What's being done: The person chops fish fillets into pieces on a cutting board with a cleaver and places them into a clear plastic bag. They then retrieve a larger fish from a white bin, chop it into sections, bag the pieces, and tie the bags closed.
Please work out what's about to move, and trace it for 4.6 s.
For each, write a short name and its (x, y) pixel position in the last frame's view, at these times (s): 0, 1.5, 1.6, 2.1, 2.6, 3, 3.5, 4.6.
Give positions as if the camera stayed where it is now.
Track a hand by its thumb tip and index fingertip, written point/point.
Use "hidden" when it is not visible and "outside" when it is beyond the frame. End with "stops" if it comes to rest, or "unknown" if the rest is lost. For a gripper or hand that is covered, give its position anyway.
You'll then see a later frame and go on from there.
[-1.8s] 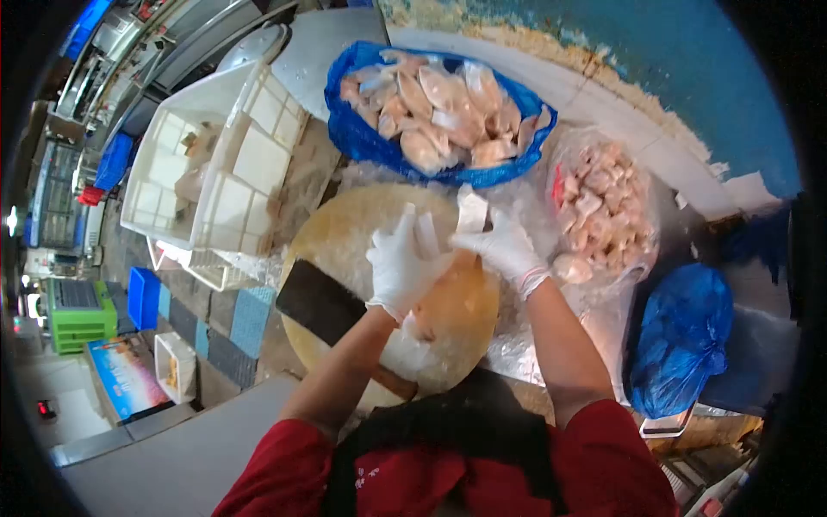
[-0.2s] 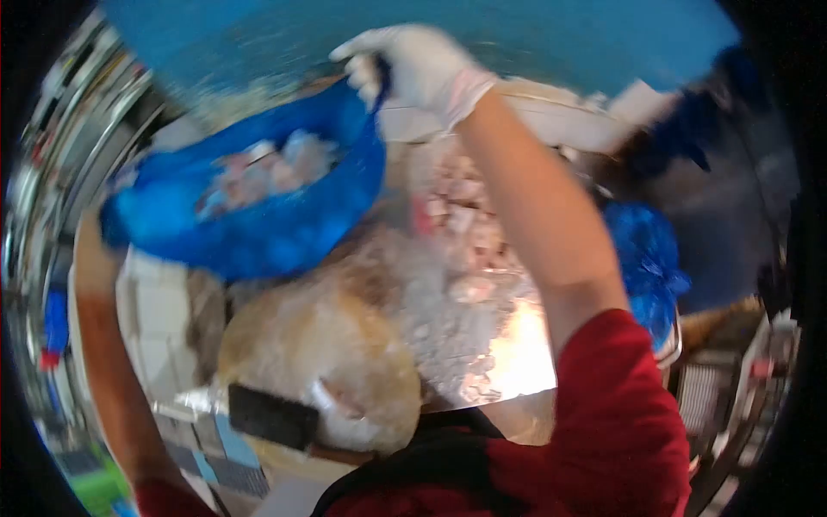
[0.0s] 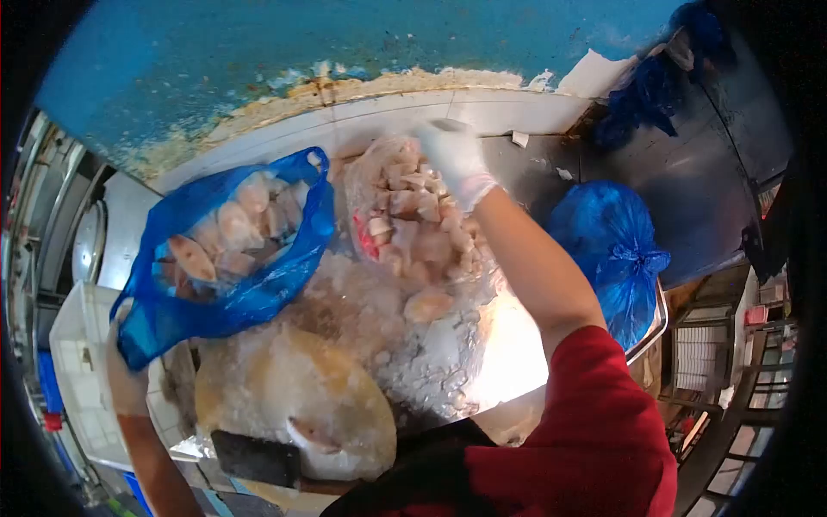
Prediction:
cleaver with wooden handle: (275, 464) (275, 464) (275, 464) (275, 464) (275, 464) (252, 465) (246, 423) (241, 423)
pointed fish slice: (314, 434) (305, 440) (303, 436) (184, 270) hidden hidden hidden hidden
rounded pink fish piece: (428, 306) (411, 312) (409, 298) (421, 286) (309, 386) (248, 436) (249, 419) (247, 453)
left hand: (141, 341)/(125, 304) (308, 440)/(303, 428) (294, 437)/(290, 422) (177, 266)/(157, 239) (218, 465)/(206, 447) (185, 486)/(172, 479) (267, 419)/(241, 401) (263, 442)/(248, 442)
right hand: (415, 123)/(417, 128) (419, 328)/(409, 292) (415, 320)/(409, 291) (441, 296)/(430, 266) (288, 465)/(269, 446) (288, 485)/(260, 458) (289, 467)/(306, 455) (271, 450)/(284, 439)

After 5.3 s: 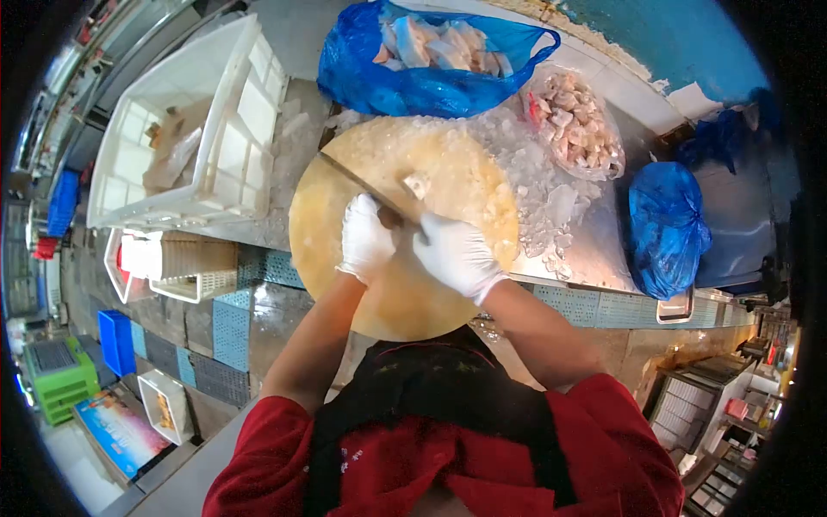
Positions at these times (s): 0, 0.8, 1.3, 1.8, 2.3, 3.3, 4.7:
cleaver with wooden handle: (377, 196) (600, 273) (574, 228) (465, 203) (454, 197) (485, 209) outside
large pale fish: hidden hidden hidden (176, 148) (151, 132) (394, 229) (383, 236)
rounded pink fish piece: (389, 217) (572, 156) hidden hidden hidden hidden hidden
left hand: (407, 220)/(392, 202) (581, 142)/(574, 143) (531, 88)/(537, 68) (183, 143)/(181, 142) (176, 100)/(172, 105) (317, 238)/(322, 226) (364, 290)/(324, 249)
right hand: (420, 234)/(429, 230) (590, 307)/(586, 307) (567, 276)/(567, 271) (483, 244)/(490, 241) (469, 237)/(479, 233) (505, 256)/(514, 257) outside/(569, 0)

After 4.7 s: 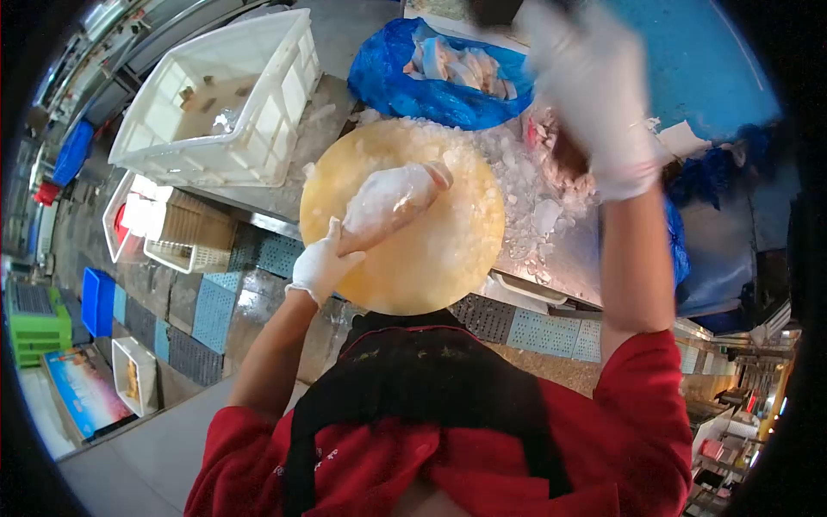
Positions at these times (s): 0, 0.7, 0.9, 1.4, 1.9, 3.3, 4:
cleaver with wooden handle: (501, 16) (459, 14) outside (431, 43) (409, 164) (425, 33) (380, 185)
large pale fish: (388, 207) (378, 205) (380, 203) (376, 203) (374, 212) (389, 196) (391, 187)
left hand: (361, 259)/(330, 218) (360, 250)/(332, 205) (362, 249)/(333, 206) (364, 246)/(333, 200) (365, 248)/(336, 202) (357, 265)/(340, 229) (361, 256)/(343, 224)
right hand: (532, 19)/(537, 26) (469, 13)/(482, 26) outside (442, 63)/(461, 55) (425, 179)/(433, 179) (390, 68)/(415, 64) (403, 215)/(415, 206)

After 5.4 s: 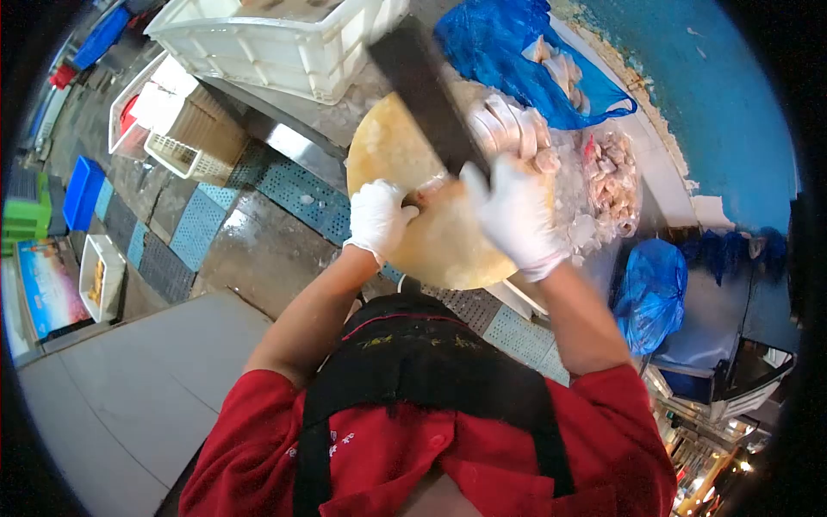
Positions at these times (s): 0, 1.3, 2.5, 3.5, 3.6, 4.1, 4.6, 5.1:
cleaver with wooden handle: (434, 110) (434, 234) (434, 234) (434, 234) (434, 234) (434, 234) (434, 234) (424, 226)
blue plastic bag of fish steaks: (523, 62) (523, 62) (523, 62) (523, 62) (591, 71) (577, 72) (528, 72) (528, 72)
large pale fish: (452, 168) (491, 132) (509, 125) (554, 64) stops
small fish tail piece: hidden hidden (504, 154) (504, 154) (504, 154) (504, 154) (490, 160) (608, 101)
left hand: (413, 213)/(401, 203) (421, 158)/(430, 145) (498, 144)/(481, 97) (535, 45)/(522, 21) (524, 53)/(522, 29) (530, 5)/outside (479, 173)/(473, 149) (586, 101)/(601, 91)
right hand: (469, 174)/(488, 181) (438, 171)/(449, 159) (520, 147)/(523, 106) (573, 95)/(579, 81) (563, 121)/(577, 109) (614, 100)/(614, 93) (528, 164)/(528, 145) (495, 221)/(486, 198)

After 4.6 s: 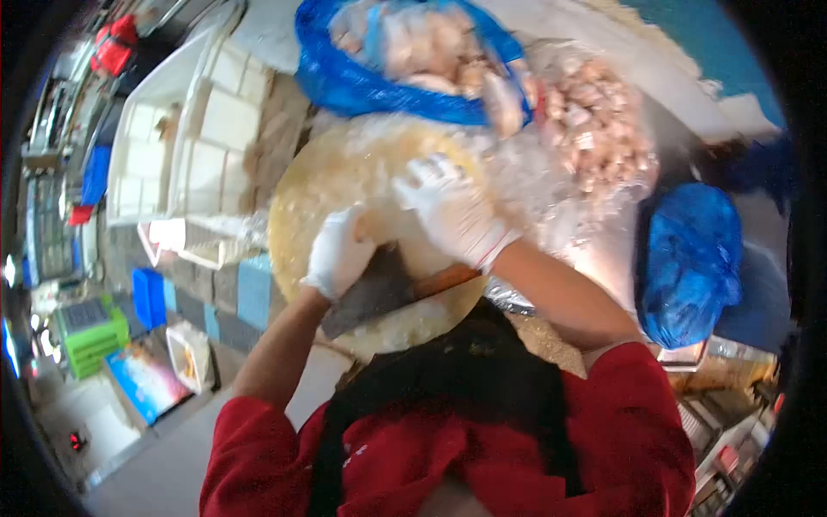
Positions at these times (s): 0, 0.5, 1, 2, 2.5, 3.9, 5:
cleaver with wooden handle: (385, 287) (369, 287) (365, 285) (487, 212) (384, 181) (440, 190) (456, 292)
blue plastic bag of fish steaks: (413, 62) (413, 62) (413, 62) (413, 62) (413, 62) (413, 62) (395, 43)
pink fish end piece: (461, 177) (461, 177) (461, 177) (390, 197) (349, 233) hidden hidden
small fish tail piece: (366, 226) (484, 47) (592, 80) hidden hidden hidden hidden
left hand: (375, 234)/(363, 206) (470, 61)/(486, 30) (573, 86)/(581, 77) (407, 202)/(402, 194) (360, 230)/(349, 224) (408, 170)/(412, 148) (267, 8)/outside
right hand: (415, 204)/(406, 181) (403, 286)/(385, 265) (397, 280)/(398, 266) (493, 284)/(510, 283) (419, 246)/(444, 242) (438, 245)/(454, 205) (537, 28)/(535, 44)

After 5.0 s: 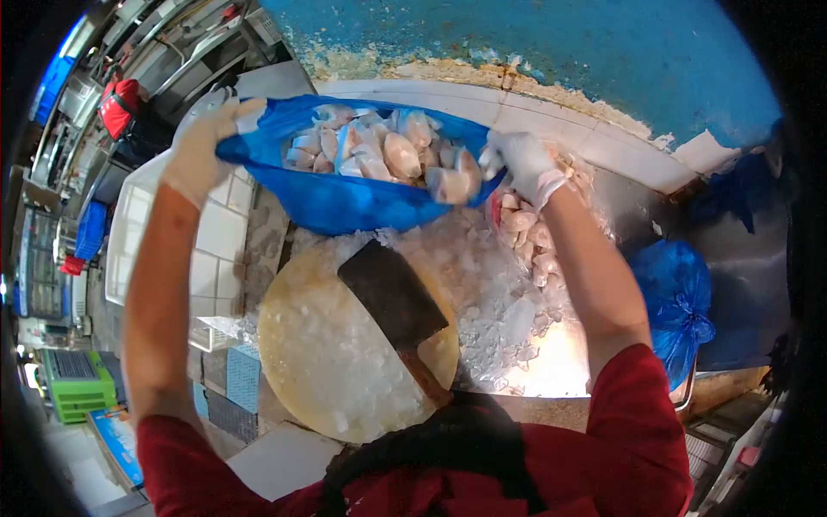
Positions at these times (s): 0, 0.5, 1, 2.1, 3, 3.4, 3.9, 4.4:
blue plastic bag of fish steaks: (362, 165) (288, 134) (283, 317) (324, 335) (341, 321) (336, 323) (335, 326) (328, 329)
left hand: (248, 143)/(260, 121) (80, 105)/(94, 71) (128, 354)/(125, 274) (279, 351)/(272, 347) (250, 341)/(250, 332) (263, 325)/(282, 329) (286, 329)/(275, 340) (275, 326)/(274, 336)
right hand: (485, 141)/(485, 157) outside (147, 356)/(179, 351) (268, 321)/(227, 312) (342, 315)/(348, 298) (280, 344)/(282, 319) (265, 336)/(267, 322) (274, 350)/(266, 341)

